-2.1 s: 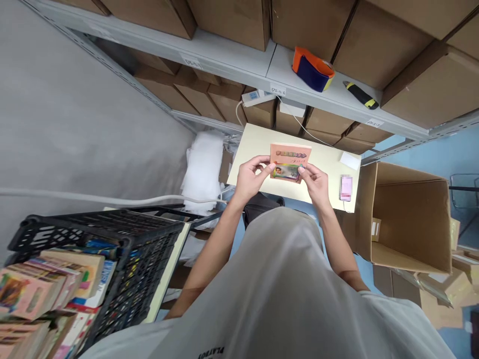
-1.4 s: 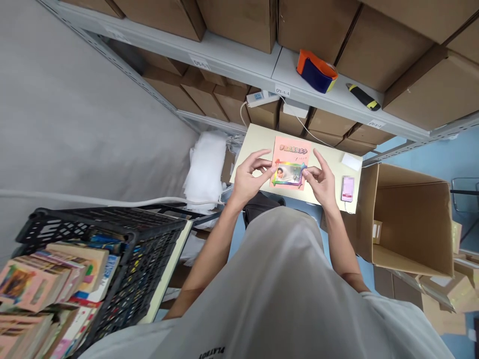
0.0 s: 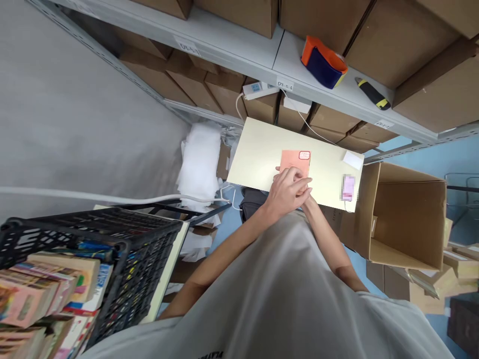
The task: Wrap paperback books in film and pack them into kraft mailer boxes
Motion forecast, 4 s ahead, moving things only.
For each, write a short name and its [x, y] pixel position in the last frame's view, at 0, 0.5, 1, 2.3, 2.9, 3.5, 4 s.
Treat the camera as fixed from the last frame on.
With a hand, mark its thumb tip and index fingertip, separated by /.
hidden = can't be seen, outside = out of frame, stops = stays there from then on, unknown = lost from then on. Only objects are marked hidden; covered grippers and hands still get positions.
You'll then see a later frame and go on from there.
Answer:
pink paperback book: [295, 165] [263, 153] [259, 143] stops
translucent white wrapping sheet: hidden hidden hidden [239, 162] [227, 155] [195, 145] [276, 158]
left hand: [308, 188]/[311, 178] [254, 159]/[255, 152] [239, 151]/[244, 146] [237, 176]/[235, 174] [227, 170]/[226, 169] [215, 168]/[219, 160] [260, 167]/[261, 160]

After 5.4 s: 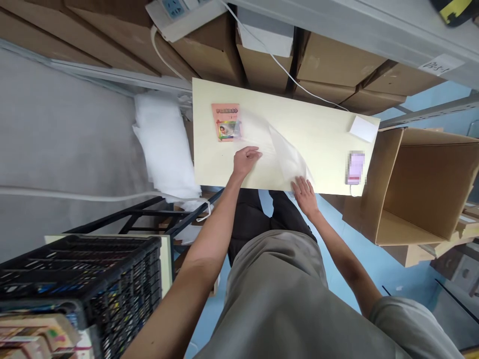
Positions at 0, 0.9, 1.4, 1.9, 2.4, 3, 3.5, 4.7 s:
pink paperback book: [227, 123] [227, 123] [227, 123] [227, 123] [227, 123] [225, 123] [195, 119] [241, 144]
translucent white wrapping sheet: [273, 155] [305, 152] [276, 143] [263, 144] [255, 144] [264, 142] [268, 147] [270, 147]
left hand: [262, 154]/[259, 150] [250, 155]/[252, 150] [239, 139]/[238, 136] [179, 132]/[183, 132] [196, 134]/[195, 127] [210, 132]/[215, 139] [196, 127]/[193, 136] [212, 150]/[213, 142]
right hand: [296, 194]/[292, 183] [356, 146]/[353, 149] [291, 153]/[293, 141] [280, 165]/[284, 150] [256, 156]/[266, 143] [232, 147]/[243, 136] [233, 152]/[240, 138] [251, 149]/[253, 147]

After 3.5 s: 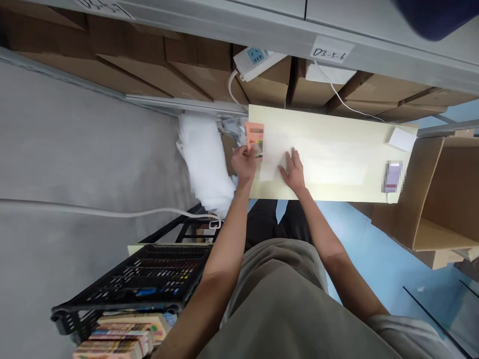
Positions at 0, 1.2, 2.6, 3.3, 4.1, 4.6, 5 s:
pink paperback book: [254, 140] [286, 157] [285, 154] [288, 156] [308, 153] [307, 158] [309, 158]
translucent white wrapping sheet: [311, 160] [312, 159] [317, 159] [320, 158] [327, 159] stops
left hand: [253, 147]/[251, 154] [262, 164]/[263, 157] [277, 165]/[274, 157] [279, 160]/[277, 156] [309, 159]/[307, 156] [300, 167]/[304, 159] [301, 164]/[301, 158]
right hand: [280, 165]/[285, 152] [296, 162]/[296, 159] [288, 162]/[290, 160] [292, 162]/[293, 158] [309, 153]/[306, 151] [314, 152]/[309, 157] [317, 167]/[319, 159]

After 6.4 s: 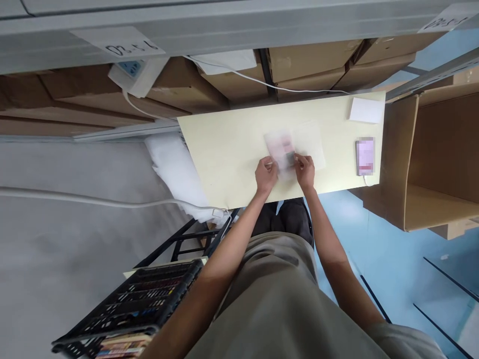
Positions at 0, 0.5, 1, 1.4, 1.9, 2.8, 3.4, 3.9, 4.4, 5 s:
pink paperback book: [281, 155] [264, 159] [281, 150] [280, 154] [240, 145] [207, 144] stops
translucent white wrapping sheet: [289, 152] [271, 153] [281, 147] [280, 152] [240, 145] [207, 144] stops
left hand: [275, 161]/[272, 159] [261, 163]/[255, 159] [290, 158]/[287, 155] [273, 160]/[270, 157] [234, 158]/[229, 151] [177, 200]/[164, 194] outside outside outside outside
right hand: [297, 161]/[293, 154] [269, 169]/[267, 160] [295, 158]/[294, 156] [291, 157]/[292, 158] [254, 151]/[258, 151] [210, 190]/[213, 177] outside outside outside outside

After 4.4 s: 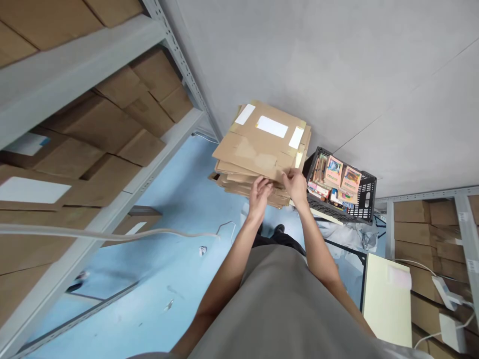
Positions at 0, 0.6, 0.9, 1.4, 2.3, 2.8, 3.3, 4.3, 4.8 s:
kraft mailer box with white labels: [263, 140] [267, 135] [282, 144] [377, 176] [400, 329] [413, 331] [421, 330] [418, 335] [428, 342]
left hand: [270, 183]/[263, 177] [279, 166]/[275, 166] [266, 166]/[267, 166] [333, 206]/[328, 202] [409, 307]/[402, 292] [412, 300]/[413, 296] [426, 311]/[427, 305] [441, 340]/[428, 333] [450, 343]/[443, 326]
right hand: [280, 172]/[285, 174] [285, 164]/[290, 172] [295, 183]/[301, 186] [402, 256]/[408, 253] outside [411, 354]/[402, 349] outside outside outside

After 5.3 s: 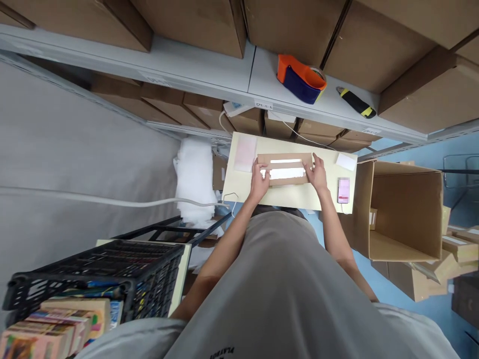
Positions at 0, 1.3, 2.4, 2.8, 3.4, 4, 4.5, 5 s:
orange and blue tape dispenser: [302, 79] [302, 79] [302, 79] [302, 79] [302, 79] [302, 79] [302, 79] [294, 61]
left hand: [268, 168]/[266, 167] [271, 162]/[271, 159] [272, 163]/[273, 158] [274, 165]/[271, 164] [279, 169]/[277, 164] [278, 170]/[277, 165] [280, 158]/[281, 150] [289, 128]/[293, 120]
right hand: [304, 161]/[309, 155] [313, 167]/[305, 164] [315, 164]/[303, 166] [312, 166]/[304, 169] [305, 172]/[305, 167] [305, 173]/[304, 169] [303, 144]/[302, 136] [300, 81]/[307, 68]

